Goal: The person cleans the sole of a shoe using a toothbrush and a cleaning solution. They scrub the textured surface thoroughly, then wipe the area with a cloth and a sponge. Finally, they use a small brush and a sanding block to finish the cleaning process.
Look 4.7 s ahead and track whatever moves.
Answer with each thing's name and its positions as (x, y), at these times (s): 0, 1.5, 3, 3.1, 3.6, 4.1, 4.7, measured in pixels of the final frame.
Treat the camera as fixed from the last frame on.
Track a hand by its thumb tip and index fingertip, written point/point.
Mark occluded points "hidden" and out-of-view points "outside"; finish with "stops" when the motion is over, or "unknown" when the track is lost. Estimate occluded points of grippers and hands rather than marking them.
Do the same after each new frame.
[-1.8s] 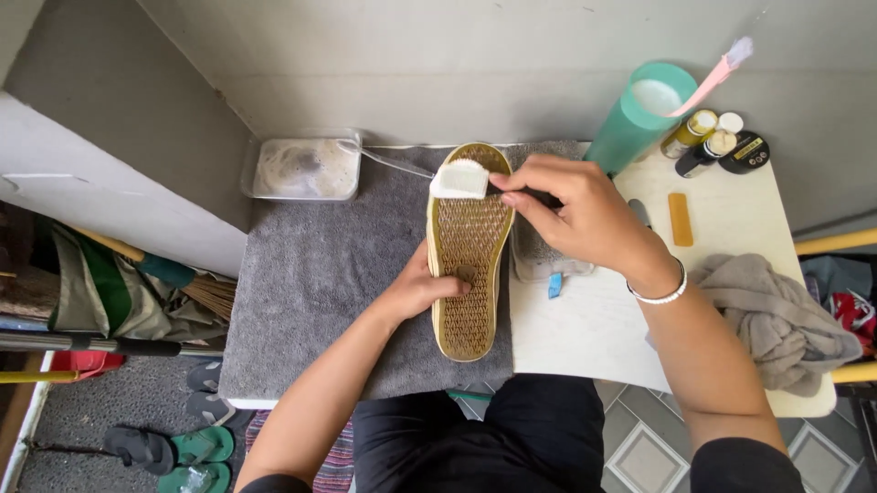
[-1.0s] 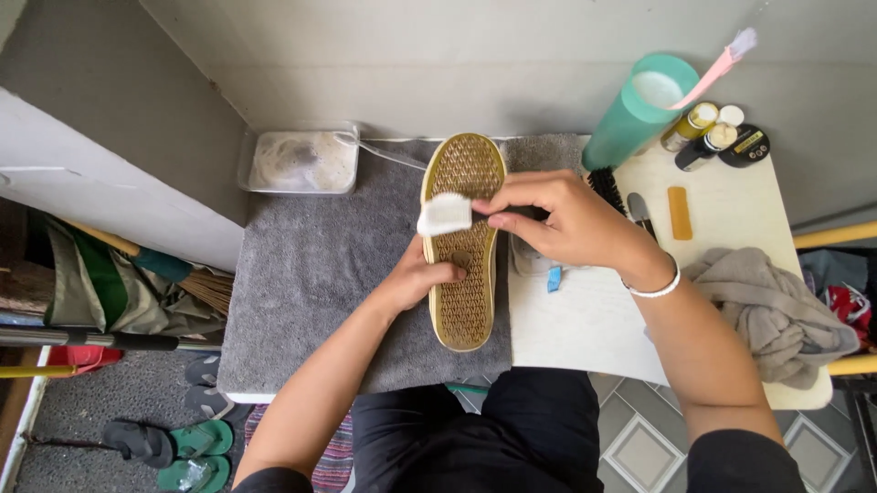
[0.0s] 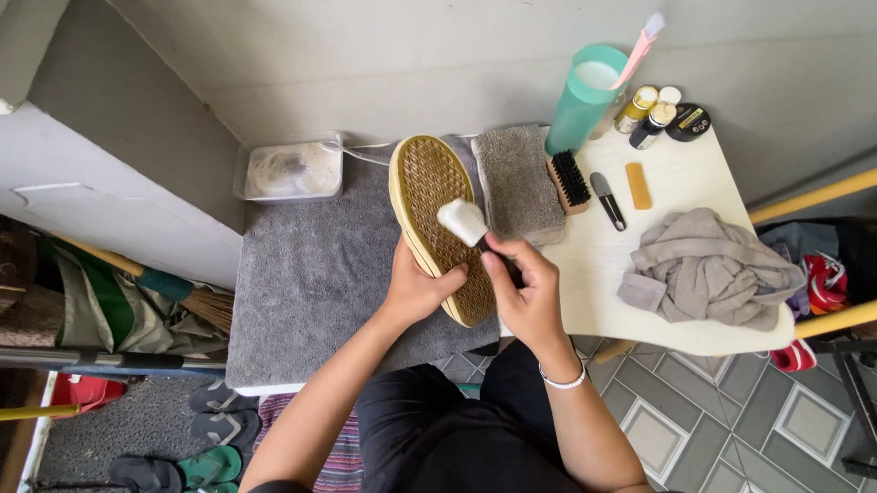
sneaker with tan waffle sole: (441, 233) (433, 264) (433, 254) (434, 256) (444, 265) (436, 238) (439, 265)
white-headed brush with black handle: (484, 244) (441, 262) (570, 249) stops
wooden block brush with black bristles: (567, 181) (567, 181) (597, 174) (617, 181) (430, 199) (447, 284) (449, 238)
left hand: (452, 264)/(443, 218) (466, 297)/(462, 272) (462, 295)/(456, 267) (463, 293)/(455, 264) (465, 292)/(443, 235) (485, 294)/(449, 227) (473, 296)/(445, 226)
right hand: (490, 253)/(485, 244) (450, 263)/(434, 251) (595, 186)/(614, 170) (618, 174)/(631, 154) (400, 205)/(404, 162) (427, 291)/(425, 261) (428, 242)/(436, 207)

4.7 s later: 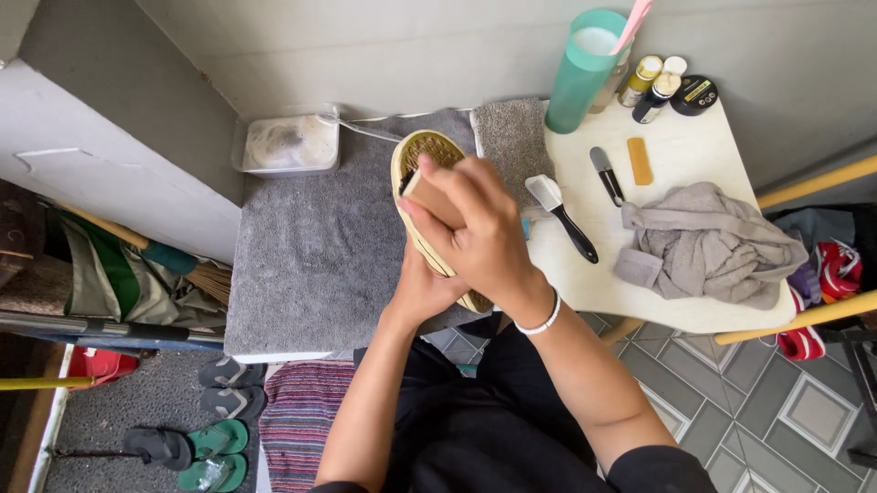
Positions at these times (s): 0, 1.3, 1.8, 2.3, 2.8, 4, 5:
sneaker with tan waffle sole: (430, 236) (443, 220) (443, 223) (451, 221) (439, 218) (443, 206) (454, 230)
wooden block brush with black bristles: (433, 200) (482, 189) (471, 155) (512, 141) (485, 206) (471, 243) (467, 187)
left hand: (465, 267)/(437, 196) (472, 264)/(457, 216) (472, 262)/(457, 218) (474, 270)/(456, 211) (473, 268)/(457, 214) (481, 275)/(455, 207) (480, 275)/(458, 205)
right hand: (411, 203)/(419, 167) (469, 180)/(475, 167) (448, 150)/(460, 128) (492, 138)/(512, 109) (461, 209)/(474, 188) (447, 253)/(444, 220) (445, 189)/(447, 159)

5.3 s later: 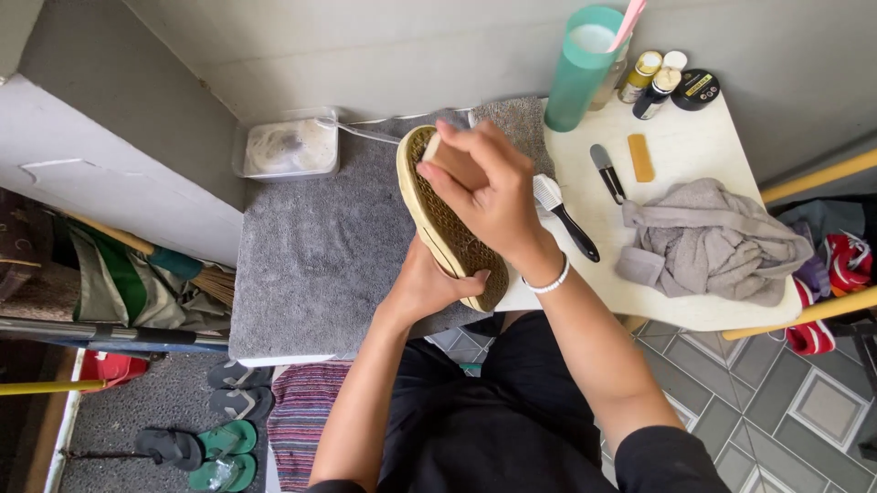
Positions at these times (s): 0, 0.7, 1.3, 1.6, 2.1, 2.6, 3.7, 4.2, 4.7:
wooden block brush with black bristles: (454, 163) (496, 236) (527, 214) (493, 189) (478, 115) (489, 144) (483, 141) (490, 136) (500, 237)
left hand: (478, 274)/(449, 196) (483, 279)/(446, 190) (474, 283)/(432, 190) (483, 285)/(443, 193) (489, 284)/(470, 221) (483, 284)/(454, 188) (474, 281)/(442, 199) stops
right hand: (432, 163)/(438, 134) (479, 235)/(486, 213) (506, 205)/(525, 189) (484, 173)/(489, 164) (436, 111)/(449, 80) (453, 144)/(461, 111) (463, 131)/(467, 111) (460, 131)/(471, 95) (475, 238)/(482, 214)

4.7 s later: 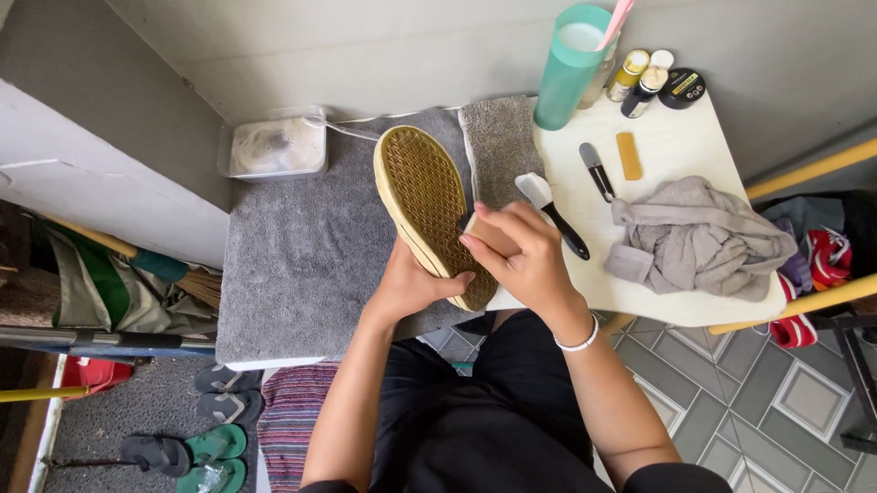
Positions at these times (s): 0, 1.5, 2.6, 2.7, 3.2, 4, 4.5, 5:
sneaker with tan waffle sole: (432, 216) (445, 236) (450, 229) (445, 223) (434, 216) (440, 215) (437, 214) (425, 214)
wooden block brush with black bristles: (492, 236) (428, 169) (446, 121) (447, 119) (476, 213) (484, 189) (474, 135) (461, 209)
left hand: (464, 273)/(430, 196) (464, 279)/(443, 203) (469, 280)/(459, 223) (469, 276)/(458, 213) (470, 275)/(441, 197) (469, 277)/(427, 183) (475, 276)/(443, 198) (466, 277)/(450, 215)
right hand: (466, 237)/(473, 212) (402, 180)/(401, 145) (415, 124)/(427, 86) (415, 117)/(425, 87) (453, 213)/(462, 190) (477, 176)/(487, 153) (457, 122)/(478, 109) (433, 205)/(457, 185)

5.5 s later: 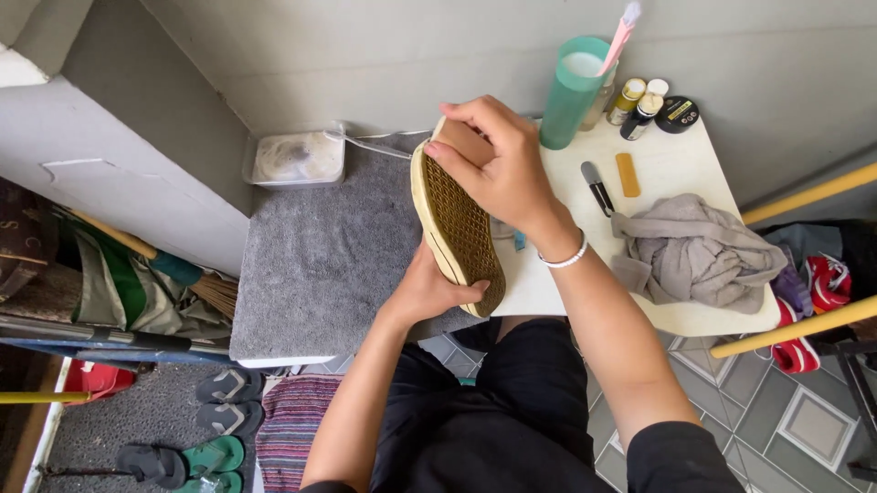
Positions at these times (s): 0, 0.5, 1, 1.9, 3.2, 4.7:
sneaker with tan waffle sole: (459, 230) (460, 225) (464, 225) (461, 224) (455, 223) (449, 213)
wooden block brush with black bristles: (463, 142) (458, 105) (453, 91) (484, 135) (491, 149) (551, 175)
left hand: (472, 282)/(447, 201) (483, 282)/(459, 211) (485, 284)/(462, 204) (483, 283)/(465, 217) (476, 279)/(456, 203) (429, 203)/(430, 180)
right hand: (430, 144)/(442, 114) (440, 91)/(453, 74) (432, 76)/(449, 54) (452, 139)/(461, 107) (468, 144)/(479, 125) (576, 130)/(549, 126)

